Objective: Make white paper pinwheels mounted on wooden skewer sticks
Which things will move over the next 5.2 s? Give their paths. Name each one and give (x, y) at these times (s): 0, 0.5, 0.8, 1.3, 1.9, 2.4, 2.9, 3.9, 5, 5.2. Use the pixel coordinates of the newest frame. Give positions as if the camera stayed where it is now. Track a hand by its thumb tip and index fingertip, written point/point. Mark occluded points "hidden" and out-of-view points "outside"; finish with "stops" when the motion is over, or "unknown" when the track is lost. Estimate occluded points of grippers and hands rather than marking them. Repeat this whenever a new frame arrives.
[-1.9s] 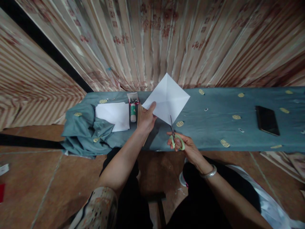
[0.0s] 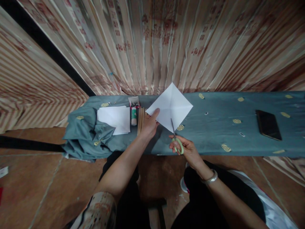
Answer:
creased white paper square: (171, 108) (173, 110) (173, 110) (174, 111) (175, 113) (175, 113) (170, 108) (178, 131) (160, 107) (161, 106)
green-handled scissors: (175, 138) (176, 137) (176, 136) (177, 136) (178, 136) (178, 136) (176, 139) (201, 128) (179, 139) (174, 144)
left hand: (161, 109)/(159, 108) (163, 109)/(161, 110) (164, 110)/(161, 111) (165, 111)/(163, 112) (167, 112)/(164, 113) (167, 112)/(164, 113) (160, 109)/(158, 108) (172, 121)/(169, 122) (162, 114)/(159, 111) (162, 113)/(158, 110)
right hand: (173, 141)/(168, 139) (173, 140)/(170, 139) (175, 139)/(170, 139) (174, 139)/(171, 140) (176, 138)/(175, 144) (175, 138)/(175, 144) (176, 143)/(171, 143) (190, 135)/(194, 128) (174, 143)/(171, 140) (171, 149)/(167, 148)

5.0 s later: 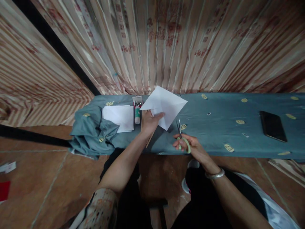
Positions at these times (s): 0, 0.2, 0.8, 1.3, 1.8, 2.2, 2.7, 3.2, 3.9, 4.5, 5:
creased white paper square: (163, 106) (164, 105) (170, 108) (170, 108) (170, 108) (170, 109) (169, 108) (169, 108) (172, 110) stops
green-handled scissors: (181, 137) (176, 142) (177, 140) (177, 140) (177, 140) (177, 140) (176, 138) (177, 138) stops
left hand: (165, 113)/(162, 109) (165, 112)/(161, 109) (171, 115)/(167, 113) (172, 116)/(168, 113) (171, 115)/(168, 113) (171, 115)/(168, 113) (170, 115)/(167, 112) (170, 115)/(167, 112) (170, 119)/(168, 117) stops
right hand: (177, 140)/(174, 138) (173, 146)/(169, 146) (174, 145)/(171, 145) (174, 145)/(171, 144) (174, 144)/(171, 145) (173, 144)/(171, 145) (173, 144)/(170, 143) (173, 145)/(171, 143) (175, 142)/(173, 143) stops

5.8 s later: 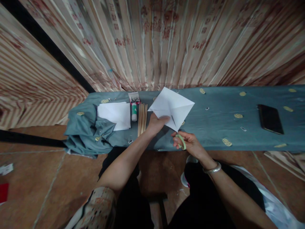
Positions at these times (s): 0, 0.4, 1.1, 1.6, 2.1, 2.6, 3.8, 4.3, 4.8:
creased white paper square: (171, 108) (172, 108) (173, 109) (173, 109) (173, 110) (165, 104) (186, 109) (167, 106) (159, 101)
green-handled scissors: (178, 134) (179, 133) (180, 133) (180, 133) (180, 133) (178, 133) (204, 118) (190, 121) (174, 136)
left hand: (170, 118)/(167, 113) (171, 119)/(167, 113) (174, 120)/(170, 114) (174, 120)/(170, 113) (174, 120)/(171, 115) (165, 113)/(160, 105) (177, 115)/(177, 117) (170, 116)/(165, 110) (159, 111)/(155, 107)
right hand: (173, 138)/(172, 138) (173, 138)/(172, 138) (174, 136)/(174, 136) (173, 138)/(174, 137) (173, 138)/(175, 137) (176, 142)/(173, 138) (193, 118)/(196, 117) (186, 119)/(183, 123) (172, 138)/(166, 139)

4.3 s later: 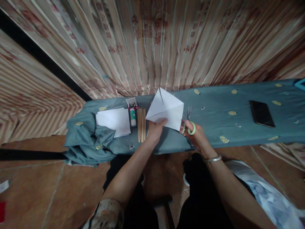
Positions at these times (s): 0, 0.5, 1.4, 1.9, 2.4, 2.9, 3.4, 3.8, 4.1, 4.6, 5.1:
creased white paper square: (165, 110) (157, 105) (156, 105) (157, 105) (156, 105) (156, 106) (154, 106) (154, 105) (156, 107) (155, 106) (158, 109)
green-handled scissors: (188, 123) (174, 139) (169, 136) stops
left hand: (169, 119)/(164, 114) (158, 116)/(153, 111) (157, 116)/(155, 114) (157, 116)/(154, 114) (157, 116)/(153, 111) (156, 116)/(153, 113) (155, 116)/(152, 114) (155, 116)/(152, 114) (157, 117)/(153, 114) stops
right hand: (184, 121)/(181, 125) (173, 141)/(166, 141) (167, 138)/(163, 140) (166, 139)/(163, 140) (166, 140)/(162, 140) (165, 140)/(163, 140) stops

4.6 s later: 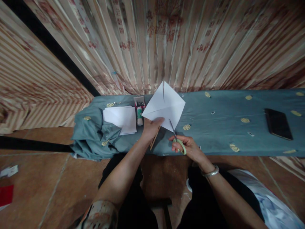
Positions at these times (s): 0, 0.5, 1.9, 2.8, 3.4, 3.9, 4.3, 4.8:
creased white paper square: (164, 107) (167, 109) (169, 112) (171, 114) stops
green-handled scissors: (176, 137) (176, 137) (177, 136) (179, 137) (178, 137) (178, 137) (178, 140) (212, 131)
left hand: (165, 119)/(161, 115) (166, 120)/(162, 113) (168, 123)/(166, 119) (170, 125)/(166, 119) (170, 125)/(167, 122) (169, 125)/(167, 121) (168, 123)/(166, 119) (168, 125)/(165, 118)
right hand: (171, 144)/(169, 142) (171, 143)/(170, 142) (171, 143)/(172, 140) (173, 141)/(175, 145) (172, 142)/(173, 143) (171, 142)/(172, 143) (172, 144)/(170, 144) (203, 136)/(202, 132)

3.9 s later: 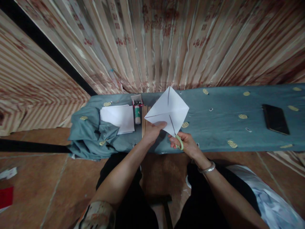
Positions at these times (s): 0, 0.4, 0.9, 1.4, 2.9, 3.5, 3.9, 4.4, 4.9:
creased white paper square: (168, 113) (168, 113) (169, 113) (184, 130) (161, 105) (167, 107) (167, 107) (166, 106) (165, 106)
green-handled scissors: (176, 135) (175, 138) (210, 128) (210, 126) (179, 138) (175, 139) stops
left hand: (167, 123)/(165, 120) (166, 121)/(163, 117) (166, 123)/(163, 116) (176, 136)/(174, 132) (164, 114)/(158, 110) (171, 116)/(165, 111) (170, 116)/(165, 113) stops
right hand: (169, 140)/(170, 141) (169, 143)/(168, 143) (201, 133)/(200, 130) (200, 132)/(201, 128) (173, 140)/(171, 139) (171, 140)/(166, 142) (171, 141)/(166, 142) (170, 142)/(168, 144) (169, 144)/(168, 143)

